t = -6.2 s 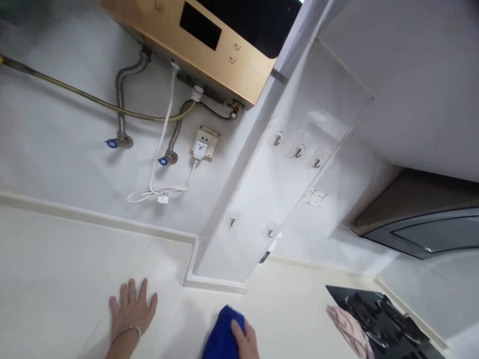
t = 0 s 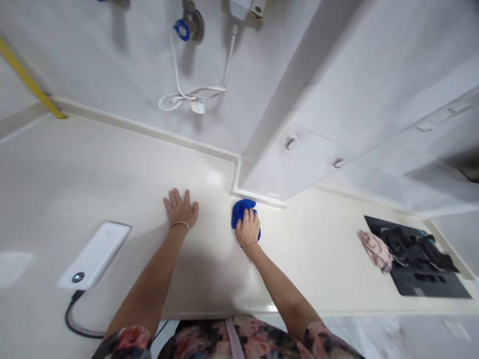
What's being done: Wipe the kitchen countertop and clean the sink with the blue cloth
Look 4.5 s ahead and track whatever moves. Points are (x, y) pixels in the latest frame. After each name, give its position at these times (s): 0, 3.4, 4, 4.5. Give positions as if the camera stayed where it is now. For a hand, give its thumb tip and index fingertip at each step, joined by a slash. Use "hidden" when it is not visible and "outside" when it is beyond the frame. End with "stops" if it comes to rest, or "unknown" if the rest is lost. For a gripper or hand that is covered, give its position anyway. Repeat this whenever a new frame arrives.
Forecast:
blue cloth: (244, 216) hidden (208, 250) (204, 239)
left hand: (197, 203)/(187, 192) outside outside outside

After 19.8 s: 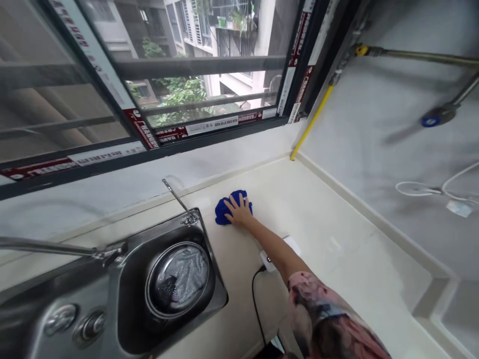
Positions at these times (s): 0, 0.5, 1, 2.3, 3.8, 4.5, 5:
blue cloth: (232, 207) (293, 199) (341, 266) (374, 307) hidden (374, 233) (304, 179)
right hand: (226, 215)/(226, 201) (286, 200)/(292, 192) (333, 267)/(343, 256) (361, 304)/(375, 293) unknown

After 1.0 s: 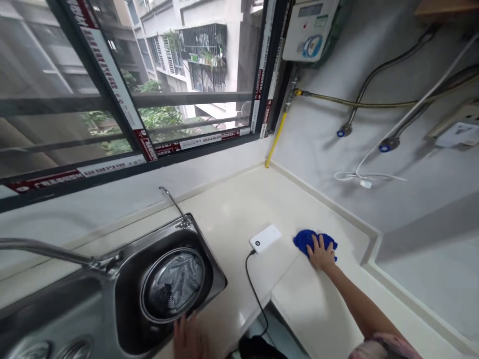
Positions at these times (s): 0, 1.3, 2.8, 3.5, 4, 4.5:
blue cloth: (314, 243) (339, 268) hidden (333, 215) (278, 182) (240, 182)
left hand: (203, 331)/(200, 309) (217, 237)/(205, 232) (216, 234)/(203, 231) (216, 232)/(202, 230) (215, 235)/(201, 233) (216, 238)/(202, 232)
right hand: (308, 245)/(314, 236) (330, 268)/(339, 257) unknown

